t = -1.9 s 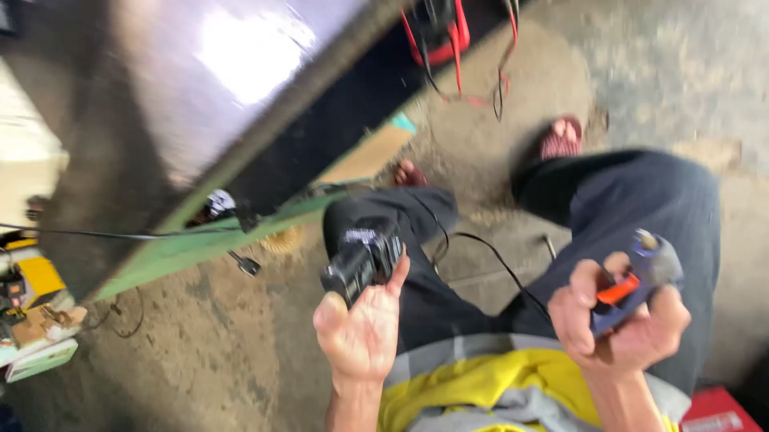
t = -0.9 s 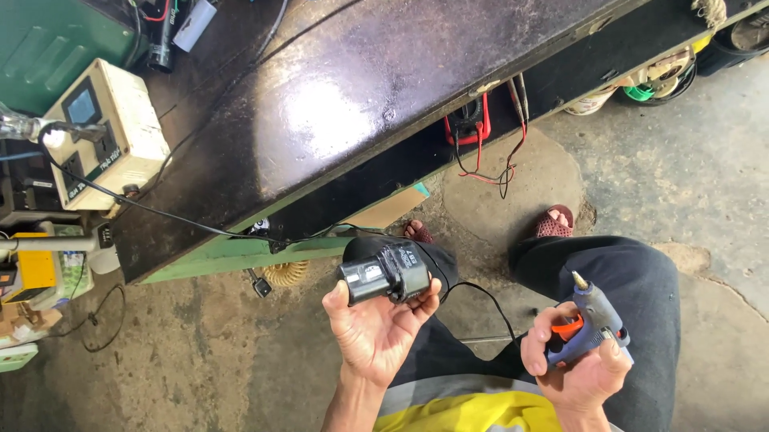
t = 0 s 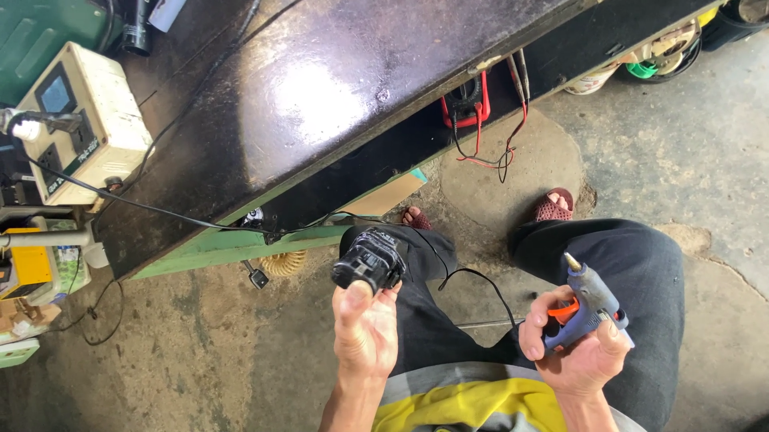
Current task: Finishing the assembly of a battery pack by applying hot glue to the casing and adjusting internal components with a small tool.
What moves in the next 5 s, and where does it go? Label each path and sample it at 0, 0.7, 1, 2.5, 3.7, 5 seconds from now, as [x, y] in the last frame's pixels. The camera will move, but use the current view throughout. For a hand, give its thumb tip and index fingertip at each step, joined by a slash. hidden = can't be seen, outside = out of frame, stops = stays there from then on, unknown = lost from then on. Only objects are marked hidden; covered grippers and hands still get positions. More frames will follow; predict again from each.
black battery pack: [371, 262] [373, 289] [429, 320] [493, 345] [430, 310] [416, 301]
blue hot glue gun: [590, 301] [593, 304] [550, 303] [550, 295] [535, 309] [532, 306]
left hand: [362, 284]/[371, 249] [315, 308]/[365, 253] [450, 371]/[416, 273] [519, 409]/[467, 306] [457, 344]/[402, 290] [429, 345]/[380, 262]
right hand: [601, 323]/[547, 312] [604, 326]/[550, 306] [515, 345]/[515, 291] [531, 399]/[527, 273] [539, 333]/[503, 286] [540, 322]/[517, 300]

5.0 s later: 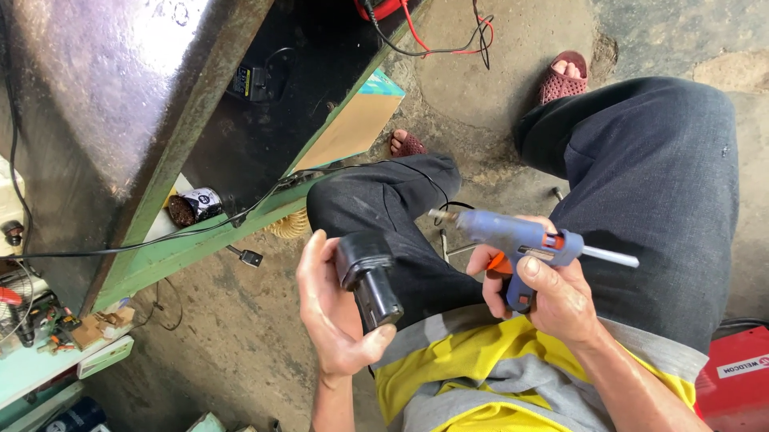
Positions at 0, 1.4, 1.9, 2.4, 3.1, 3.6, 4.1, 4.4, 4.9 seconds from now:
black battery pack: [369, 275] [368, 281] [369, 282] [370, 280] [372, 279] [369, 279] [382, 280] stops
blue hot glue gun: [517, 242] [464, 300] [464, 299] [465, 300] [465, 300] [464, 300] [486, 295] stops
left hand: [389, 327]/[319, 237] [329, 299]/[365, 233] [334, 296]/[364, 232] [327, 296]/[364, 232] [326, 294]/[368, 232] [308, 302]/[368, 232] [385, 336]/[352, 234] [414, 321]/[353, 248] [416, 324]/[346, 257]
right hand: [526, 264]/[500, 236] [475, 322]/[459, 282] [474, 323]/[458, 284] [473, 322]/[458, 286] [476, 321]/[459, 284] [475, 324]/[459, 285] [496, 318]/[476, 280] stops

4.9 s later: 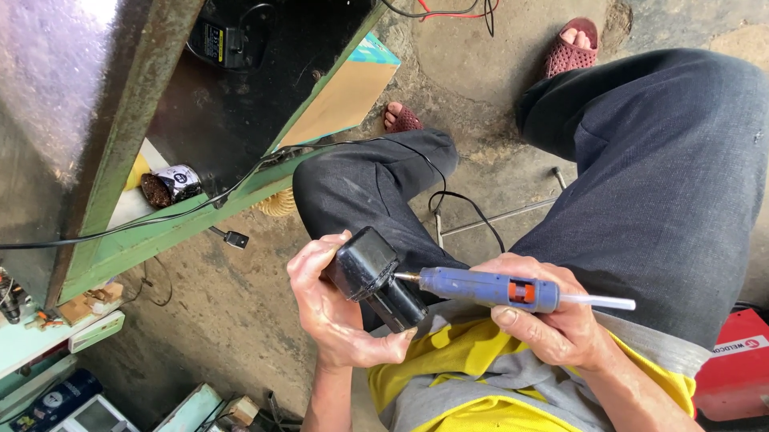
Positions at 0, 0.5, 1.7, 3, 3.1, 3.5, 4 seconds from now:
black battery pack: [375, 276] [380, 278] [382, 279] [392, 283] stops
left hand: [410, 324]/[333, 251] [413, 333]/[338, 253] [410, 343]/[341, 249] [414, 363]/[354, 248] [417, 352]/[353, 247] [414, 355]/[351, 247] [413, 347]/[351, 250]
right hand: [498, 314]/[474, 277] [506, 316]/[473, 281] [503, 307]/[474, 278] [510, 306]/[474, 281] stops

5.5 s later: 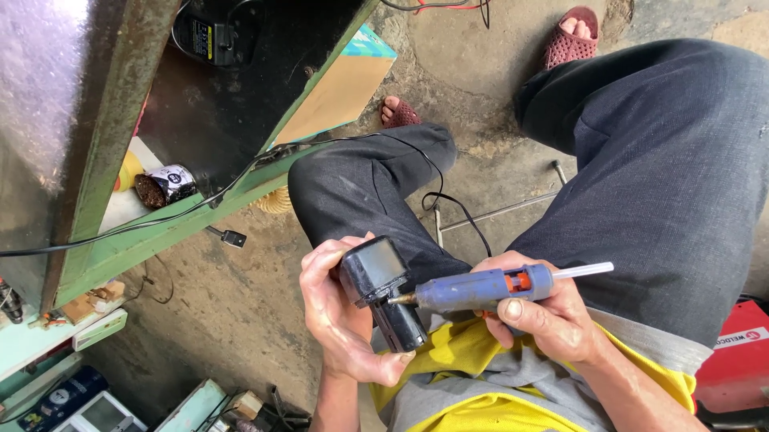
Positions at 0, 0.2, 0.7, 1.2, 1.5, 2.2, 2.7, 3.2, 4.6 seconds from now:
blue hot glue gun: [484, 289] [491, 283] [486, 286] [491, 283] [487, 285] [495, 280] [493, 277] [492, 275] [500, 269]
left hand: [405, 354]/[343, 253] [409, 352]/[345, 256] [409, 350]/[347, 253] [407, 360]/[349, 253] [411, 358]/[355, 255] [411, 360]/[355, 253] [413, 369]/[351, 252] [418, 358]/[350, 247] [412, 339]/[346, 226]
right hand: [504, 305]/[470, 282] [510, 302]/[479, 276] [506, 303]/[471, 277] [511, 299]/[479, 273] [510, 301]/[476, 280] [520, 291]/[480, 274] [519, 289]/[481, 273] [515, 289]/[482, 270] [521, 284]/[487, 264]

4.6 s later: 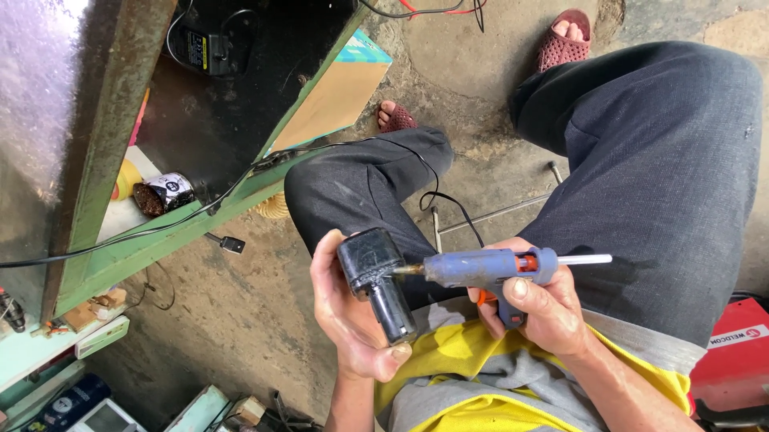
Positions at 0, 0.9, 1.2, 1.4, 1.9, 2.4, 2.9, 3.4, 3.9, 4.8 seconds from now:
black battery pack: [376, 281] [375, 278] [360, 274] [365, 274] [349, 267] [371, 272] [345, 249] [357, 267] [337, 254] [419, 273]
blue hot glue gun: [490, 271] [482, 267] [492, 266] [483, 268] [478, 268] [479, 259] [477, 290] [483, 261] [527, 265] [497, 224]
left hand: [402, 343]/[338, 232] [400, 337]/[350, 236] [352, 322]/[347, 231] [360, 326]/[354, 233] [303, 320]/[343, 234] [337, 305]/[370, 240] [324, 282]/[323, 298] [341, 287]/[355, 246] [272, 268]/[326, 238] [378, 265]/[399, 238]
right hand: [511, 286]/[478, 267] [496, 281]/[472, 263] [510, 282]/[484, 261] [497, 285]/[477, 261] [491, 286]/[475, 262] [492, 275]/[473, 258] [499, 305]/[466, 284] [497, 271]/[480, 262] [545, 274]/[498, 297] [464, 313]/[497, 185]

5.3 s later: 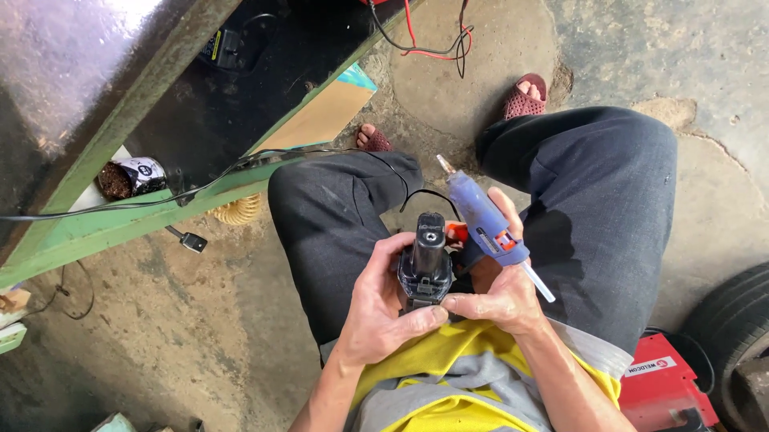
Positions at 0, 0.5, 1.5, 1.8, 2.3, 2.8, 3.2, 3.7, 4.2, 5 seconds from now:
black battery pack: [427, 263] [427, 273] [431, 286] [427, 285] [431, 282] [431, 278] [318, 279] [71, 366] [199, 325] [208, 324]
blue hot glue gun: [483, 222] [516, 206] [523, 215] [523, 221] [526, 212] [526, 217] [515, 221] outside outside outside
left hand: [445, 313]/[425, 239] [430, 320]/[407, 252] [432, 325]/[405, 259] [432, 324]/[399, 266] [422, 327]/[412, 283] [422, 326]/[427, 319] [343, 332]/[305, 246] [87, 400]/[53, 357] [193, 347]/[186, 337] [204, 362]/[195, 314]
right hand: [449, 303]/[491, 193] [471, 269]/[524, 176] [482, 290]/[529, 187] [477, 292]/[526, 193] [478, 288]/[533, 183] [475, 296]/[539, 185] [484, 248]/[477, 236] outside outside outside

